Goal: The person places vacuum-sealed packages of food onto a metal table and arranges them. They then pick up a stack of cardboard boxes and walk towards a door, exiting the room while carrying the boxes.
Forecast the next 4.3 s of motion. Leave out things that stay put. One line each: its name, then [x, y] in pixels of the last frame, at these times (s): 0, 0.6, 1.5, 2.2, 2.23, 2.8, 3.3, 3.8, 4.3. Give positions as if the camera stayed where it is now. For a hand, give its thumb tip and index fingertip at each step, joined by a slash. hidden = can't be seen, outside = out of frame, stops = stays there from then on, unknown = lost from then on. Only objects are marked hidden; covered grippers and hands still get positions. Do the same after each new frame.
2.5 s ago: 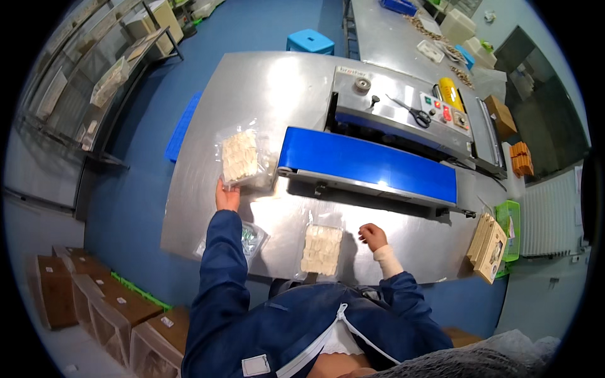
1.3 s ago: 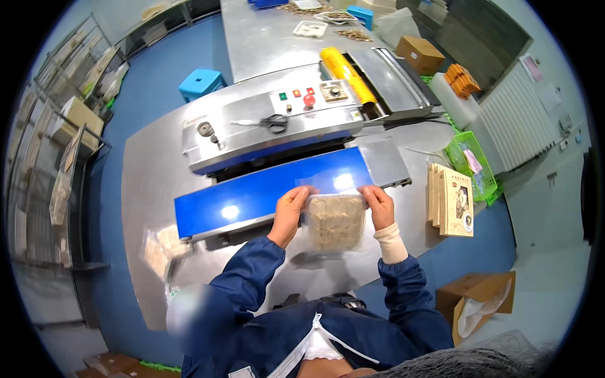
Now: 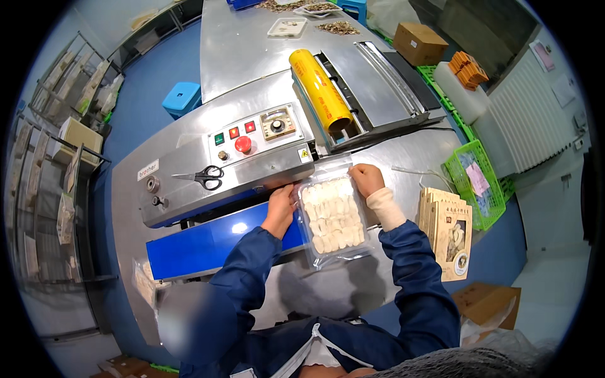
clear bagged tray of pale food slices: [332, 215] [290, 231] [107, 346] stops
green and blue printed bag of sachets: hidden hidden [183, 325] [178, 342] [178, 343] [186, 353] [197, 353] [194, 355] [202, 357]
left hand: [291, 184]/[296, 185] [256, 201]/[260, 200] [170, 321]/[167, 323] [181, 321]/[184, 322] [181, 321]/[184, 323] [197, 327]/[195, 323] [204, 323]/[208, 325] [201, 325]/[208, 328] [211, 323]/[215, 325]
right hand: [351, 169]/[352, 174] [318, 173]/[322, 182] [197, 314]/[196, 312] [197, 316]/[198, 314] [196, 316]/[198, 315] [204, 323]/[208, 324] [207, 325]/[212, 325] [206, 323]/[211, 322] [221, 326]/[226, 322]

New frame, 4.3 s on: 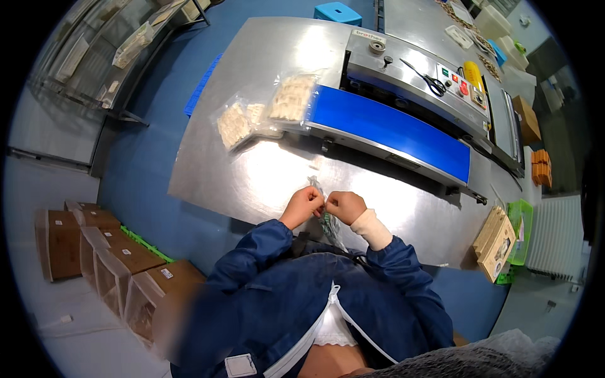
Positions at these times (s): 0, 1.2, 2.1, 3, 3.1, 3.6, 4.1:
clear bagged tray of pale food slices: [292, 98] [292, 98] [201, 128] [202, 91] [211, 84] [280, 129] [276, 1]
green and blue printed bag of sachets: [327, 221] [348, 205] stops
left hand: [321, 195]/[321, 201] [261, 139]/[264, 139] [235, 194]/[235, 193] [234, 183]/[236, 182] [236, 182]/[240, 181] [247, 181]/[250, 179] [254, 174]/[258, 172]
right hand: [329, 205]/[332, 204] [344, 192]/[344, 189] [303, 165]/[304, 162] [335, 141]/[329, 138] [333, 144]/[329, 145] [354, 149]/[348, 154] [396, 176]/[395, 170]

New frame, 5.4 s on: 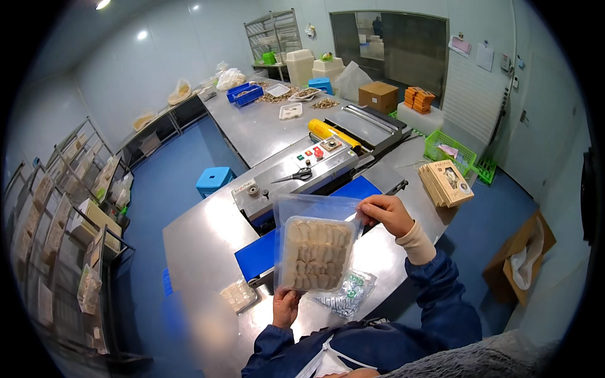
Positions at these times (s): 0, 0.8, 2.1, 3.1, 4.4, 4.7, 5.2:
clear bagged tray of pale food slices: [317, 254] [358, 247] [360, 273] [345, 268] [342, 289] [350, 288] [354, 289]
left hand: [295, 292]/[295, 286] [310, 230]/[308, 213] [326, 238]/[337, 244] [307, 241]/[319, 246] [309, 271]/[314, 270] [247, 330]/[251, 328] [225, 349]/[229, 350]
right hand: [366, 206]/[360, 210] [399, 198]/[392, 204] [392, 225]/[386, 232] [373, 224]/[368, 230] [376, 246]/[375, 252] [377, 250]/[377, 253] [384, 257]/[386, 254]

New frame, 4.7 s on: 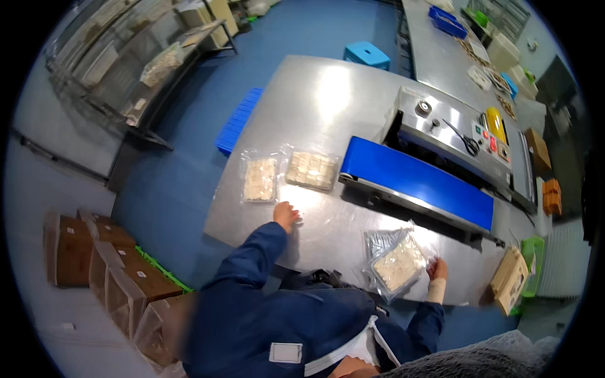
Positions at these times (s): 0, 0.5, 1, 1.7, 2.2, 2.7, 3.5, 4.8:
clear bagged tray of pale food slices: [260, 179] [260, 179] [240, 162] [376, 212] [397, 233] [405, 245] [407, 246] [393, 237]
left hand: [286, 203]/[290, 203] [247, 199]/[250, 202] [219, 186]/[218, 186] [310, 178]/[319, 167] [396, 175]/[403, 181] [413, 188]/[419, 197] [413, 189]/[419, 197] [392, 173]/[397, 180]
right hand: [437, 256]/[434, 258] [433, 266]/[435, 264] [432, 240]/[431, 235] [443, 201]/[430, 193] [458, 227]/[448, 217] [465, 240]/[456, 230] [465, 239]/[456, 230] [449, 224]/[436, 217]

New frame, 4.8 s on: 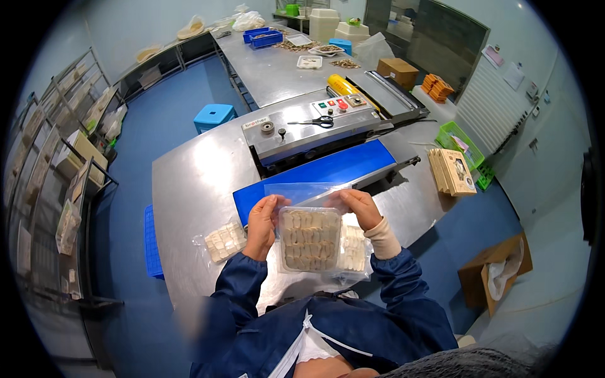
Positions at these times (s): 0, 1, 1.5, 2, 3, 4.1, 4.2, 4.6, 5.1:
clear bagged tray of pale food slices: [310, 239] [290, 241] [270, 275] [267, 288] stops
clear bagged tray of pale food slices: [226, 241] [226, 241] [226, 241] [173, 252] [305, 272] [311, 280] [311, 281] [312, 279] [301, 274]
left hand: [273, 197]/[281, 198] [222, 222]/[230, 217] [212, 266]/[218, 267] [157, 258]/[160, 257] [292, 239]/[295, 239] [297, 254]/[301, 263] [298, 255]/[302, 265] [300, 257]/[302, 267] [243, 267]/[236, 268]
right hand: [344, 193]/[332, 197] [329, 199]/[318, 203] [290, 239]/[285, 245] [298, 260]/[298, 259] [318, 238]/[315, 243] [301, 259]/[304, 263] [303, 260]/[306, 264] [305, 258]/[308, 262] [309, 237]/[309, 242]

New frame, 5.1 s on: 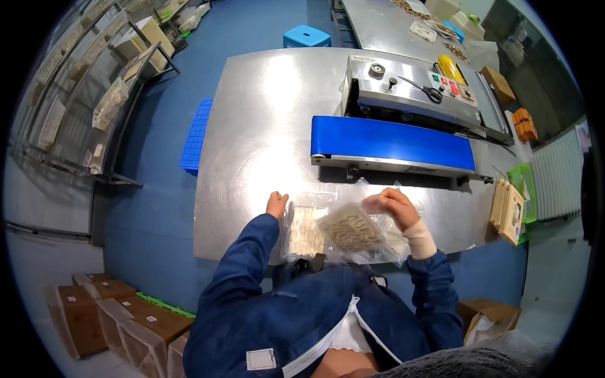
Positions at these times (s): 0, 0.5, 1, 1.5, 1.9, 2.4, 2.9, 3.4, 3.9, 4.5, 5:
clear bagged tray of pale food slices: [398, 241] [398, 241] [398, 229] [399, 207] [378, 189] [320, 234] [419, 241] [487, 302] [528, 294] [527, 249] [520, 214]
clear bagged tray of pale food slices: [306, 232] [310, 241] [333, 233] [383, 222] [387, 213] [417, 243] [440, 268] [501, 326] [534, 313] [537, 269] [534, 231]
clear bagged tray of pale food slices: [352, 230] [310, 239] [319, 236] [354, 230] [359, 215] [325, 250] [414, 257] [452, 309] [490, 296] [497, 258] [508, 228]
left hand: [286, 193]/[278, 192] [299, 198]/[303, 200] [310, 197]/[312, 198] [347, 201]/[348, 205] [323, 207]/[327, 208] [267, 246]/[270, 243] [369, 260]/[369, 260] [445, 294]/[446, 294] [499, 278]/[498, 278] [499, 236]/[498, 234] [501, 212]/[498, 211]
right hand: [380, 198]/[377, 203] [321, 197]/[322, 197] [423, 211]/[430, 212] [412, 215]/[412, 213] [445, 105]/[446, 94] [416, 80]/[424, 75] [447, 195]/[442, 179] [469, 322]/[479, 291] [505, 288]/[506, 279] [518, 220]/[520, 215] [511, 195]/[506, 196]

